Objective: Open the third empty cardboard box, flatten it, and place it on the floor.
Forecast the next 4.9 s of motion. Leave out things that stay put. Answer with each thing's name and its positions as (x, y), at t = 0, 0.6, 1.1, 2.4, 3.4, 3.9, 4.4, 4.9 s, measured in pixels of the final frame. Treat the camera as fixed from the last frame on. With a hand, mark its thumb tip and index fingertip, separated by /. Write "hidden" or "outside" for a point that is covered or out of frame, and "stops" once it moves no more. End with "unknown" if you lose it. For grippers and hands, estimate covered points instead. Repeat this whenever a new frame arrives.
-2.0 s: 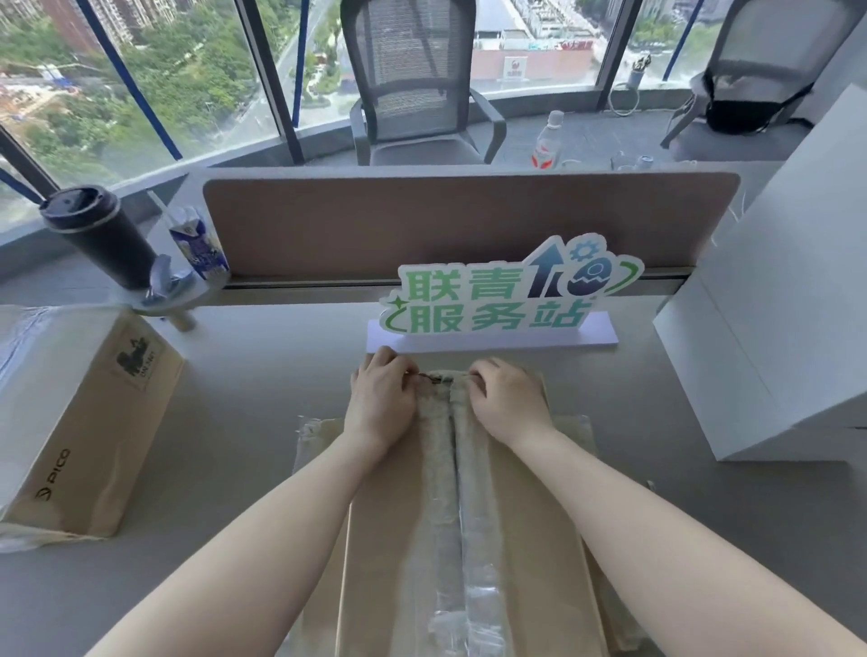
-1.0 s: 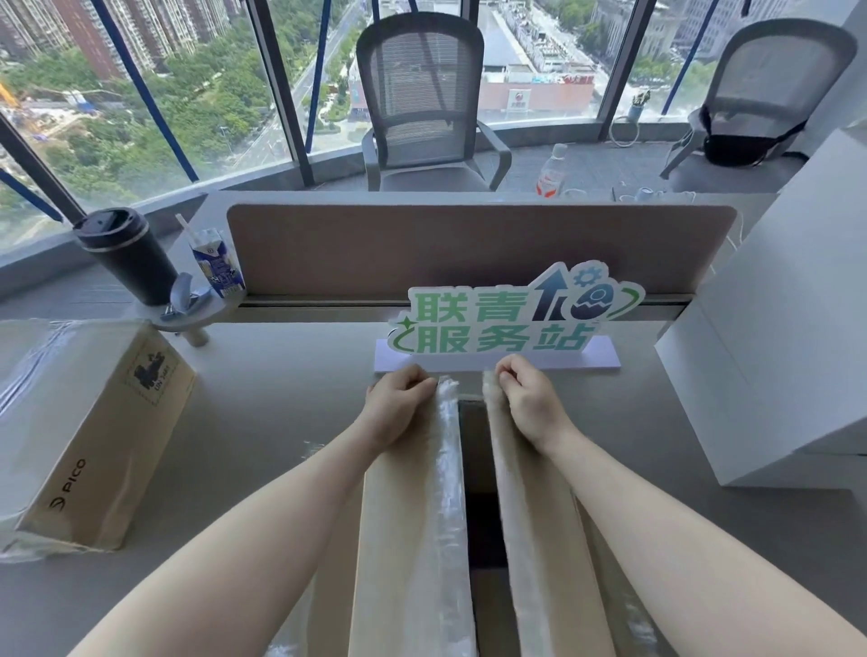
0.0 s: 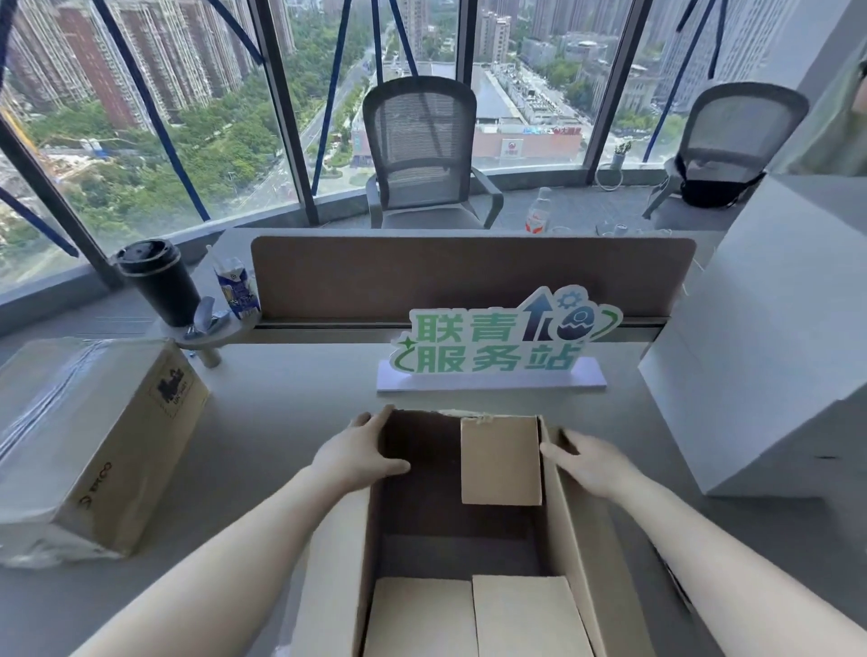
empty brown PICO cardboard box: (463, 545) (456, 551) (453, 549) (457, 544) (476, 628) (461, 577) (462, 606) (450, 603)
left hand: (404, 462)/(391, 400) (378, 465)/(386, 406) (377, 464)/(392, 408) (448, 557)/(422, 562) outside outside outside outside
right hand: (544, 446)/(562, 434) (502, 516)/(490, 422) (513, 436)/(524, 396) (479, 538)/(504, 560) outside outside (575, 651)/(616, 591) outside/(569, 619)

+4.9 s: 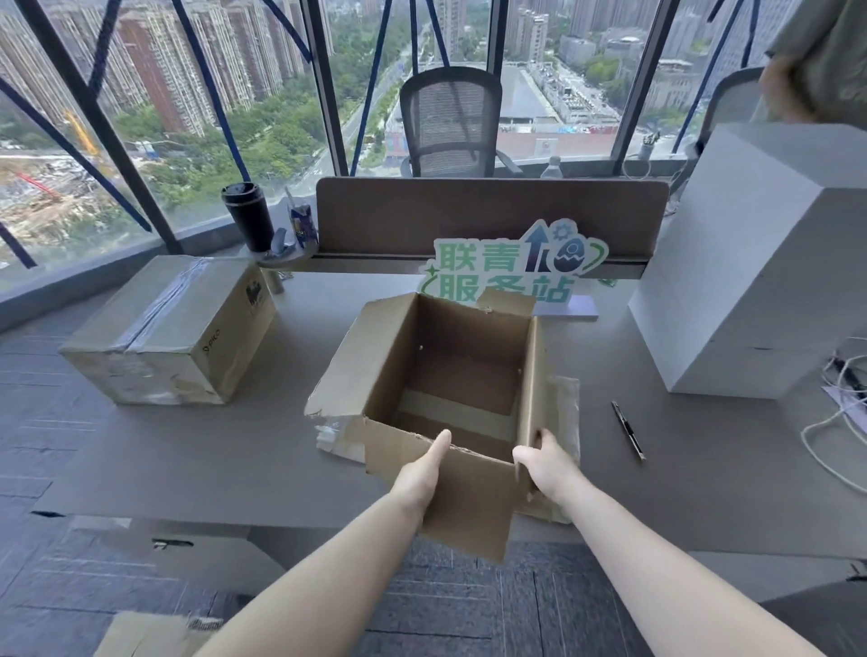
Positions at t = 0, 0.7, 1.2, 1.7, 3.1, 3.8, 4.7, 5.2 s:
empty brown PICO cardboard box: (454, 400) (430, 374) (417, 391) (424, 399) (425, 399) (404, 395) (464, 317) (470, 385)
left hand: (454, 430)/(449, 470) (457, 368)/(452, 370) (446, 376)/(425, 375) (404, 409)/(386, 430) (376, 361)/(402, 382) (372, 371)/(383, 381) (381, 308)/(385, 306) (365, 400)/(376, 397)
right hand: (512, 453)/(539, 429) (487, 404)/(455, 388) (476, 419)/(465, 410) (508, 408)/(510, 401) (471, 369)/(466, 357) (421, 374)/(412, 390) (539, 373)/(505, 337) (510, 481)/(472, 445)

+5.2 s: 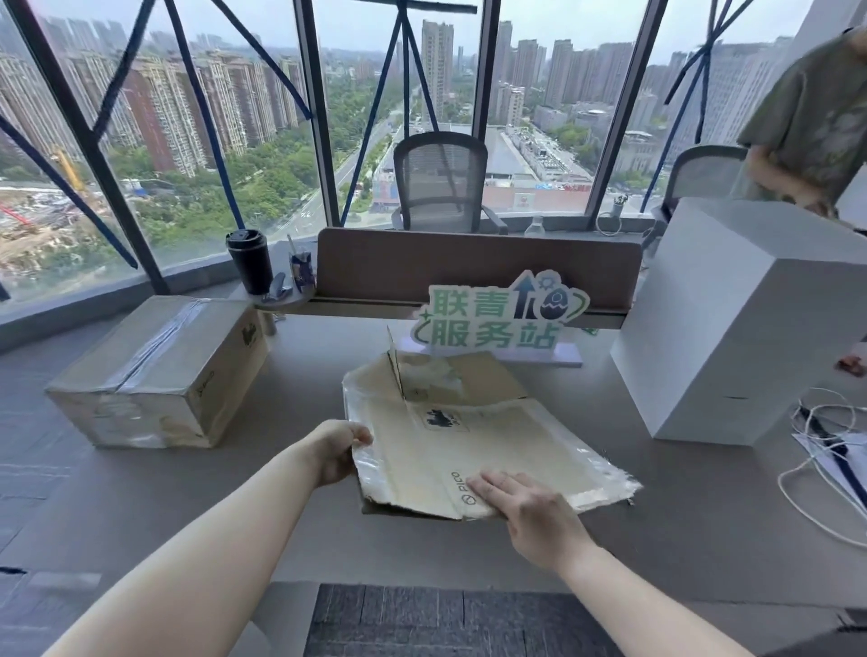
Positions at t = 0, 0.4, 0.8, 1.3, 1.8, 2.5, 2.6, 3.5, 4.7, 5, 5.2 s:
empty brown PICO cardboard box: (467, 433) (442, 477) (418, 477) (418, 472) (425, 471) (420, 463) (420, 466) (419, 472) stops
left hand: (365, 448)/(376, 445) (333, 517)/(342, 505) (316, 512)/(324, 491) (344, 483)/(338, 454) (414, 435)/(405, 417) (416, 404)/(405, 382) (422, 405)/(410, 382) (422, 440)/(410, 410) (384, 526)/(377, 483) (381, 486)/(374, 469) (346, 437)/(323, 425)
right hand: (507, 532)/(470, 494) (473, 588)/(438, 538) (437, 593)/(419, 540) (463, 479)/(454, 462) (459, 437)/(462, 417) (453, 412)/(463, 392) (444, 407)/(458, 391) (436, 451)/(449, 427) (447, 537)/(460, 497) (457, 503)/(467, 474) (493, 452)/(511, 436)

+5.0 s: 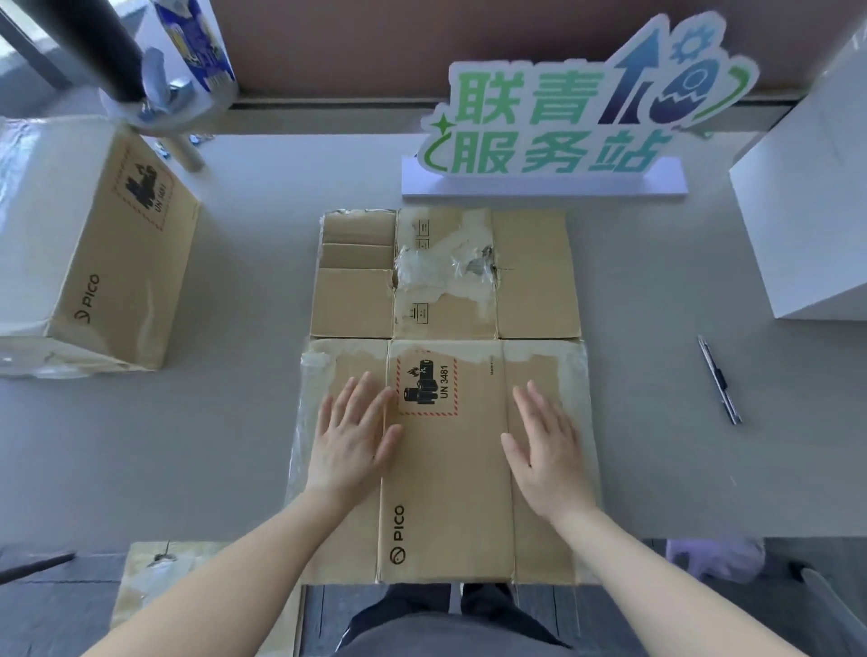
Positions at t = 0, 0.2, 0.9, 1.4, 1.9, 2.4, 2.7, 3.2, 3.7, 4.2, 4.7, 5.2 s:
empty brown PICO cardboard box: (446, 393) (445, 393) (437, 407) (426, 390) (378, 483) outside outside outside outside (226, 580) (243, 570) (254, 570)
left hand: (399, 421)/(385, 383) (339, 341)/(303, 322) (311, 324)/(299, 351) (267, 333)/(259, 366) (112, 590)/(136, 623) outside outside outside outside outside (179, 654)/outside outside
right hand: (505, 432)/(517, 387) (554, 353)/(580, 325) (549, 313)/(556, 345) (542, 273)/(558, 305) (448, 294)/(491, 325) outside outside outside (71, 597)/(89, 592) (178, 529)/(193, 525) (202, 521)/(219, 514) (187, 539)/(192, 531)

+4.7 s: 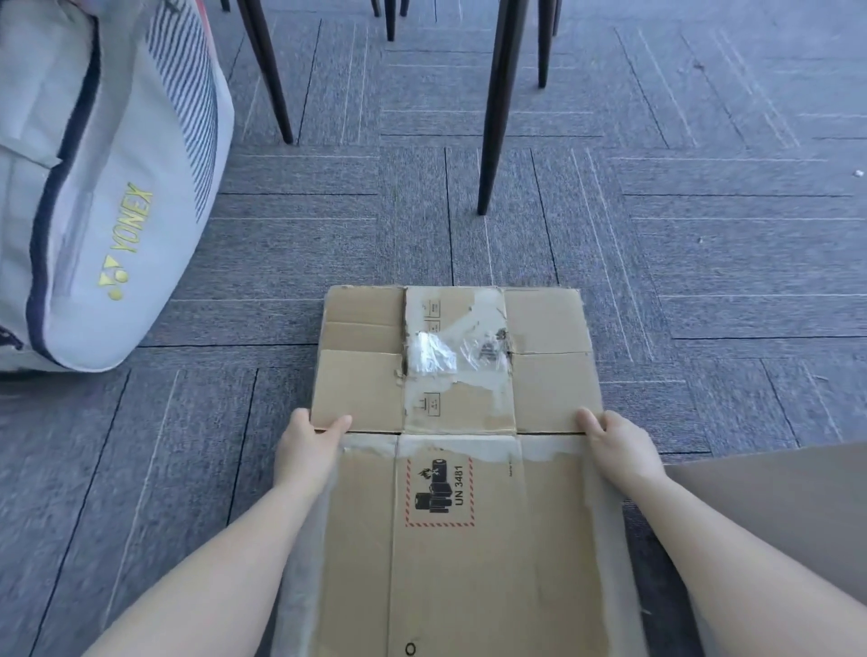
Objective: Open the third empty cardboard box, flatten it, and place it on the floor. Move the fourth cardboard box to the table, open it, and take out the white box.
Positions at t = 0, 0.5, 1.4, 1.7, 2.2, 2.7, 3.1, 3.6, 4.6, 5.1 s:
empty brown PICO cardboard box: (461, 485) (461, 507) (461, 507) (461, 507) (461, 507) (461, 507) (461, 507) hidden hidden hidden
left hand: (346, 417)/(318, 428) (341, 402)/(328, 395) unknown
right hand: (583, 409)/(595, 440) (584, 406)/(590, 409) unknown

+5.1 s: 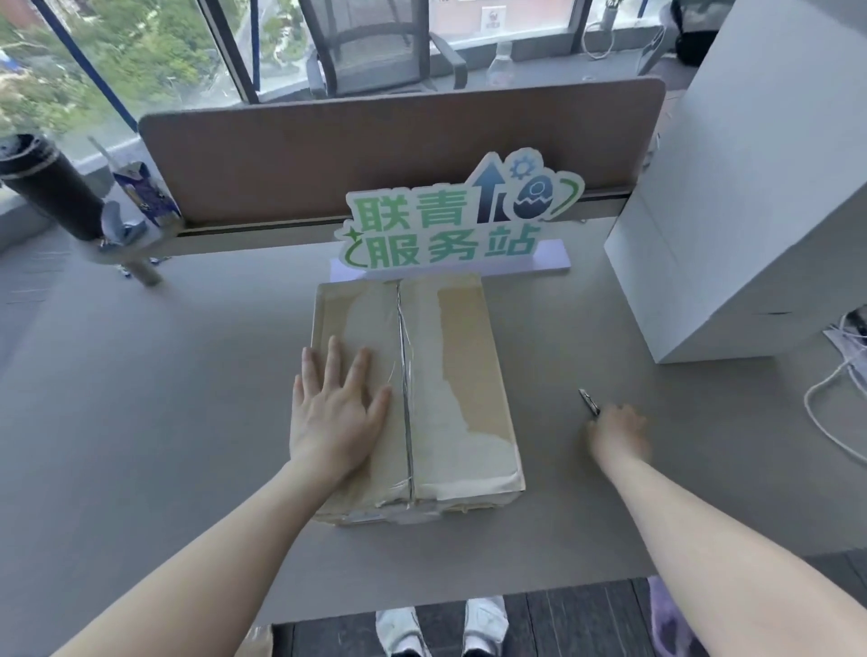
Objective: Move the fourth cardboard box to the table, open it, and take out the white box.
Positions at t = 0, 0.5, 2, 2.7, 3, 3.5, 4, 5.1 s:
taped brown PICO cardboard box: (409, 400) (409, 400) (408, 380) (412, 388) (421, 395) (413, 403) (411, 405) (402, 409)
black and silver pen: (596, 413) (562, 365) (419, 278) (428, 277) (413, 291) (407, 313) (413, 344) (438, 475)
left hand: (383, 385)/(362, 344) (386, 385)/(364, 344) (356, 282)/(364, 283) (353, 285)/(363, 285) (349, 305)/(357, 274) (364, 334)/(357, 292) (365, 378)/(353, 331) (357, 380)/(349, 337)
right hand: (603, 422)/(605, 417) (564, 377)/(561, 371) (424, 249)/(405, 268) (423, 265)/(415, 271) (420, 289)/(411, 299) (410, 321)/(398, 324) (420, 360)/(410, 357) (438, 506)/(423, 478)

